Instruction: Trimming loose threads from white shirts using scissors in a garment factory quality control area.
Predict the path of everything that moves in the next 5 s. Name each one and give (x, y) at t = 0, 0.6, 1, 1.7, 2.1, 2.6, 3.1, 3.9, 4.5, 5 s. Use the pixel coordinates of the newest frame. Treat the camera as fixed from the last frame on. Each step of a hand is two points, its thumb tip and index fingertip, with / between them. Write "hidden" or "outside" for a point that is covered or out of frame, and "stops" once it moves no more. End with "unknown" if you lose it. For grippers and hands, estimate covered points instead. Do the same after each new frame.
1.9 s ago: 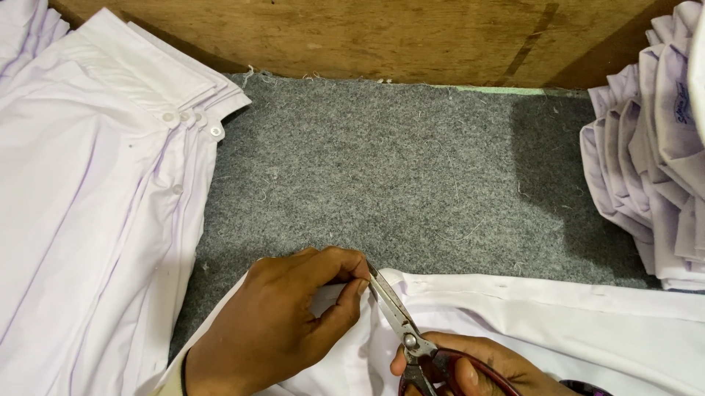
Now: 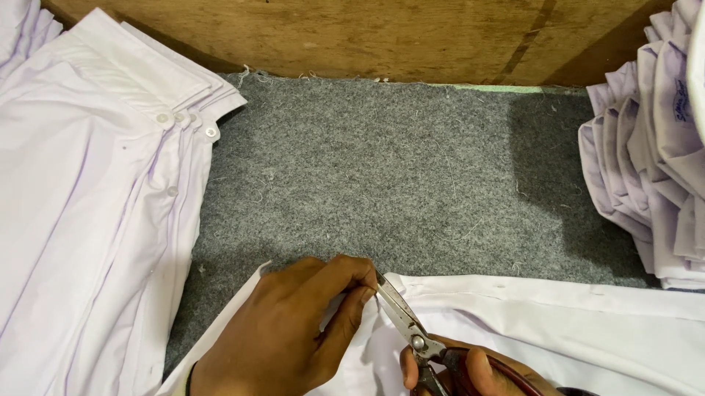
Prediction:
red-handled scissors: hidden hidden (439, 325) (434, 317) (426, 313) (407, 308) (395, 306) (392, 309) stops
white collared shirt: (463, 322) (461, 323) (406, 334) (396, 347) (396, 350) (382, 358) (379, 362) (375, 364) stops
left hand: (365, 295)/(370, 287) (364, 296)/(370, 288) (349, 275)/(350, 279) (329, 263)/(333, 268) (331, 268)/(332, 275) (331, 269)/(339, 277) (335, 278)/(342, 282) (339, 284)/(346, 293) (342, 290)/(346, 301) (341, 294)/(343, 308)

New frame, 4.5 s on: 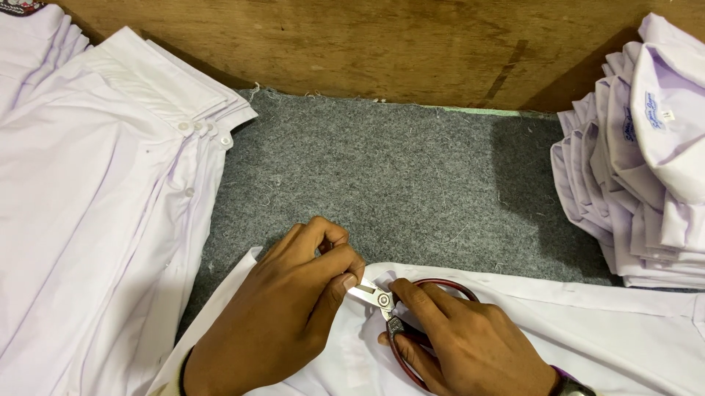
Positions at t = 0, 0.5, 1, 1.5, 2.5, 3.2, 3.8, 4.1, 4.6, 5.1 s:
red-handled scissors: (390, 305) (388, 305) (385, 305) (413, 274) (493, 197) stops
white collared shirt: (374, 354) (374, 356) (372, 359) (388, 344) (400, 340) (412, 339) (415, 339) (415, 338) (419, 332) (416, 332)
left hand: (353, 273)/(354, 286) (353, 275)/(352, 292) (354, 278)/(350, 295) (263, 205)/(274, 209) (295, 237)/(281, 271) (361, 296)/(355, 274) (339, 271)/(335, 270) (328, 264)/(329, 263) (316, 259)/(323, 258) (331, 274)/(345, 263)
right hand: (393, 338)/(391, 283) (391, 342)/(389, 283) (390, 338)/(390, 281) (424, 316)/(428, 257) (438, 299)/(435, 273) (468, 292)/(454, 265) (475, 292)/(472, 284) (497, 287)/(494, 280) (506, 277)/(489, 264) (503, 273)/(487, 238)

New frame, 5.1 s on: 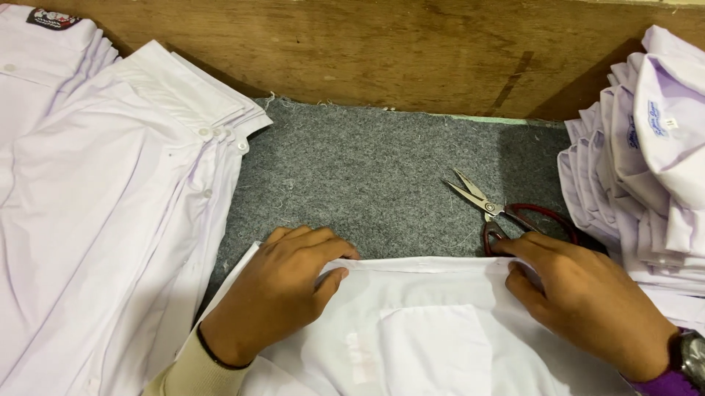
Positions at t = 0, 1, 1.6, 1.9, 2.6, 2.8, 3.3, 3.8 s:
left hand: (341, 275)/(355, 265) (311, 238)/(327, 234) (340, 282)/(340, 247) (342, 256)/(344, 257) (334, 245)/(337, 254) (333, 252)/(332, 253) (324, 246)/(323, 248) (307, 244)/(311, 250)
right hand: (511, 278)/(495, 244) (484, 273)/(484, 257) (482, 277)/(481, 251) (468, 287)/(465, 261) (495, 265)/(495, 257) (498, 263)/(503, 255) (507, 271)/(518, 265) (552, 310)/(567, 296)

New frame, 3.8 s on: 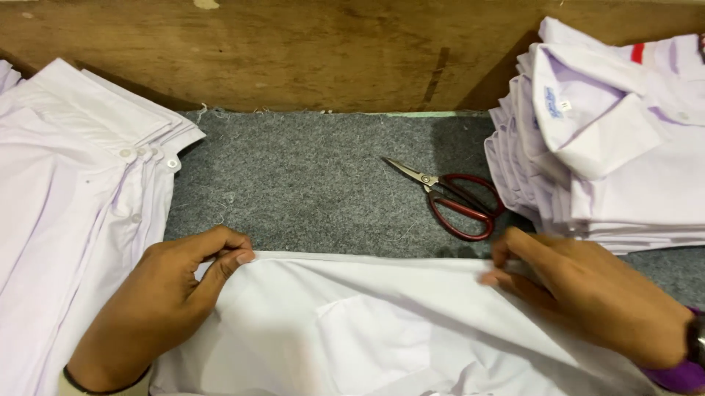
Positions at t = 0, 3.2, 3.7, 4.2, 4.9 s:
white collared shirt: (380, 335) hidden (371, 375) outside (361, 354)
left hand: (246, 258)/(252, 263) (218, 338)/(216, 256) outside outside (293, 308)/(275, 297)

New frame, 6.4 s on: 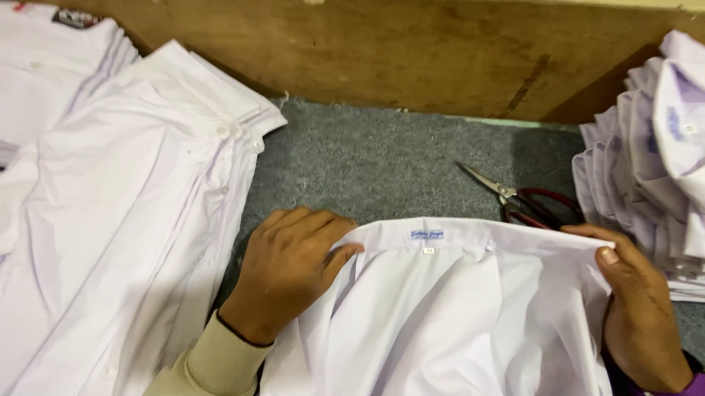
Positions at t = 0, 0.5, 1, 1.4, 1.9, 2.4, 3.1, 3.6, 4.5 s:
white collared shirt: (435, 319) (439, 318) (442, 317) (438, 315) (428, 315) (435, 318) (436, 319) (434, 321) (452, 319)
left hand: (360, 245)/(350, 236) (276, 202)/(297, 182) (296, 249)/(291, 247) (295, 230)/(283, 244) (302, 238)/(277, 245) (319, 239)/(300, 248) (375, 297)/(370, 283) (378, 322)/(391, 288) (393, 306)/(358, 296)
right hand: (600, 252)/(567, 236) (600, 255)/(577, 244) (595, 246)/(585, 246) (599, 247)/(592, 260) (560, 265)/(570, 247) (554, 274)/(568, 248) (517, 350)/(504, 304) (494, 356)/(477, 306) (544, 314)/(545, 280)

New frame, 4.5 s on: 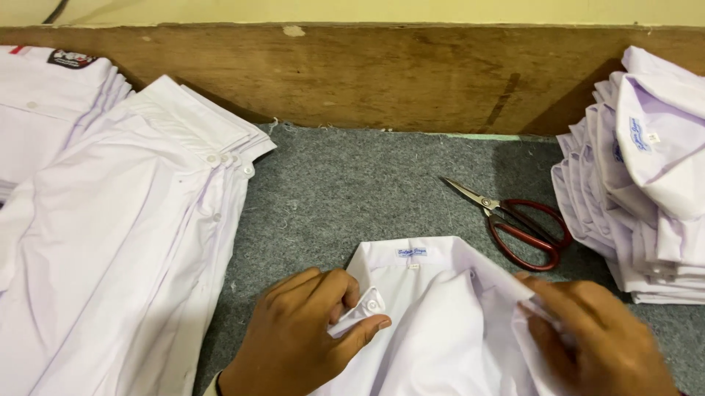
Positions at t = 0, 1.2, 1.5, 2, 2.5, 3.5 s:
left hand: (382, 320)/(345, 312) (351, 286)/(345, 266) (347, 287)/(339, 260) (360, 294)/(351, 265) (359, 290)/(356, 268) (395, 325)/(392, 295)
right hand: (531, 320)/(529, 287) (528, 306)/(518, 284) (534, 298)/(523, 271) (542, 293)/(523, 273) (525, 303)/(511, 275) (525, 308)/(510, 308)

